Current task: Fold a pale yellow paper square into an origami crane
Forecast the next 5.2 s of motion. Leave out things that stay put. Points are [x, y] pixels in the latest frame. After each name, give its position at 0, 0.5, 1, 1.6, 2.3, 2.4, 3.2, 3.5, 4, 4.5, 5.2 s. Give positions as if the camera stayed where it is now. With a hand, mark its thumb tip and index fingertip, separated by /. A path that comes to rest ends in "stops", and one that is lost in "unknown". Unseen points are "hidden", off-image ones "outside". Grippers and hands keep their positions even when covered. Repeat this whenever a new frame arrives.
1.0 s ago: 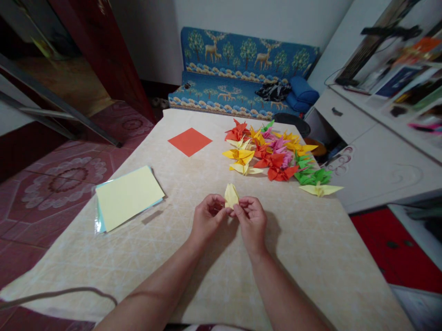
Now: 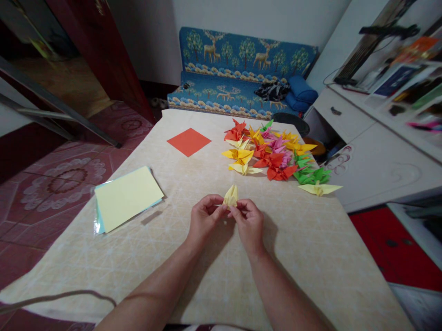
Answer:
left hand: [229, 206]/[224, 202] [230, 205]/[225, 200] [230, 206]/[227, 205] [229, 208]/[223, 204] [225, 210]/[227, 207] [225, 211]/[227, 207] [227, 210]/[226, 205] [227, 210]/[227, 205] [228, 208]/[226, 204] [230, 210]/[233, 206] [230, 210]/[235, 205]

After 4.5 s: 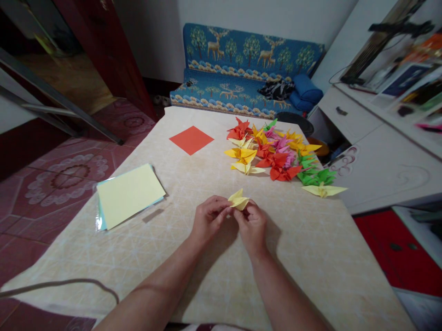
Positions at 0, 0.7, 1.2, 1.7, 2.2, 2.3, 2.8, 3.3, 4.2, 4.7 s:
pale yellow origami crane: [238, 200] [239, 200] [239, 200] [239, 202] [234, 204] [233, 205] [231, 215] [244, 206] [236, 210] [241, 210]
left hand: [232, 209]/[235, 206] [232, 210]/[237, 205] [233, 211]/[235, 209] [232, 210]/[236, 207] [231, 207]/[228, 206] [233, 208]/[228, 202] [230, 206]/[230, 210] [241, 222]/[249, 213] [239, 231]/[246, 218] [240, 234]/[245, 220]
right hand: [236, 208]/[234, 208] [241, 207]/[232, 206] [238, 209]/[236, 207] [237, 210]/[235, 208] [234, 207]/[233, 211] [234, 207]/[234, 212] [236, 204]/[235, 206] [250, 199]/[251, 202] [233, 191]/[234, 191] [234, 184]/[235, 184]

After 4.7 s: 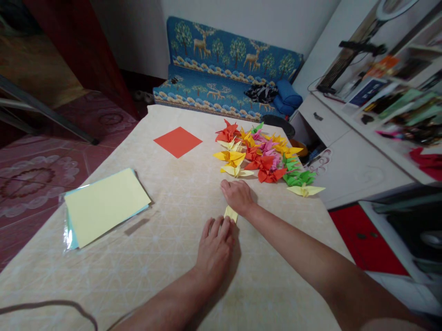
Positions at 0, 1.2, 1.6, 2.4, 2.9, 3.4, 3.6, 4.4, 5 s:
left hand: [231, 238]/[236, 224] [233, 238]/[235, 229] [233, 238]/[235, 230] [224, 224]/[223, 208] [231, 226]/[228, 215] [224, 215]/[224, 212] [223, 214]/[223, 210] [227, 216]/[224, 206] [226, 216]/[226, 207]
right hand: [224, 187]/[225, 188] [220, 193]/[222, 192] [221, 192]/[224, 190] [235, 204]/[237, 191] [242, 206]/[243, 198] [240, 209]/[236, 208] [239, 211]/[235, 210] [236, 212]/[237, 212] [231, 216]/[236, 219]

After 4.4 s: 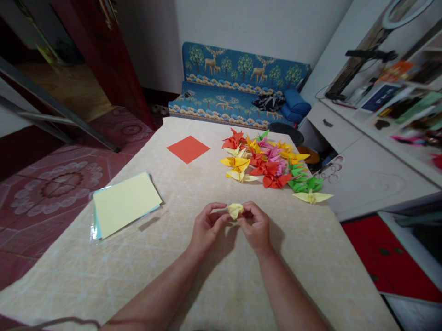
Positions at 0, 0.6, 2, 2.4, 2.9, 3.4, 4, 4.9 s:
left hand: [230, 217]/[227, 208] [228, 217]/[229, 208] [232, 218]/[231, 221] [231, 216]/[227, 222] [231, 216]/[224, 220] [226, 210]/[229, 212] [226, 210]/[228, 212] [227, 210]/[230, 216]
right hand: [238, 214]/[239, 214] [234, 218]/[238, 220] [239, 206]/[240, 209] [239, 206]/[239, 211] [231, 213]/[233, 208] [232, 215]/[232, 209] stops

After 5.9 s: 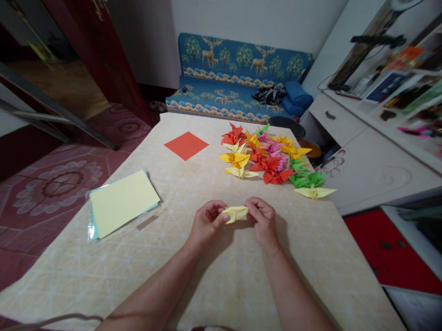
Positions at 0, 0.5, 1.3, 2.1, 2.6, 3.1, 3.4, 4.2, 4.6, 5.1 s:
pale yellow origami crane: [235, 213] [234, 214] [236, 217] [231, 209] [228, 211] [225, 209] [225, 209] [230, 200] [230, 180] [228, 179]
left hand: [232, 216]/[226, 208] [231, 217]/[226, 207] [231, 219]/[234, 208] [229, 211]/[229, 208] [225, 206]/[228, 208] [230, 212]/[228, 206] [228, 211]/[224, 201] [231, 206]/[230, 203] [229, 182]/[229, 185] [230, 180]/[229, 189]
right hand: [248, 204]/[246, 208] [247, 205]/[246, 209] [234, 212]/[235, 199] [232, 208]/[236, 214] [232, 210]/[230, 214] [231, 210]/[230, 218] [230, 210]/[233, 222] [235, 201]/[234, 202] [235, 178]/[230, 183] [232, 180]/[230, 186]

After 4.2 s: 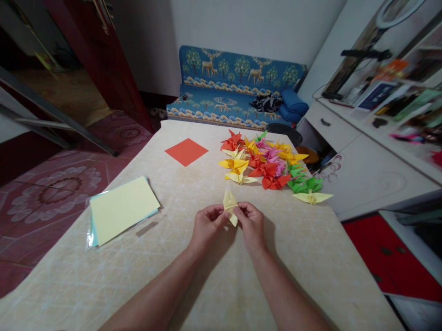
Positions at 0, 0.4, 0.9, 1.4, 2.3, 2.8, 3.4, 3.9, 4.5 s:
pale yellow origami crane: [230, 206] [230, 185] [228, 185] [228, 186] [229, 188] [228, 189] [227, 188] [229, 188] [232, 188]
left hand: [231, 212]/[230, 209] [228, 188]/[229, 190] [230, 186]/[229, 194] [225, 184]/[225, 197] [230, 188]/[227, 195] [229, 188]/[224, 195] [229, 187]/[224, 193] [230, 187]/[228, 193] [226, 183]/[231, 195]
right hand: [235, 207]/[234, 208] [235, 184]/[230, 188] [232, 186]/[230, 191] [231, 186]/[229, 194] [240, 184]/[240, 184] [239, 186]/[236, 187] [237, 185]/[237, 187] [239, 186]/[239, 191] [240, 186]/[235, 189]

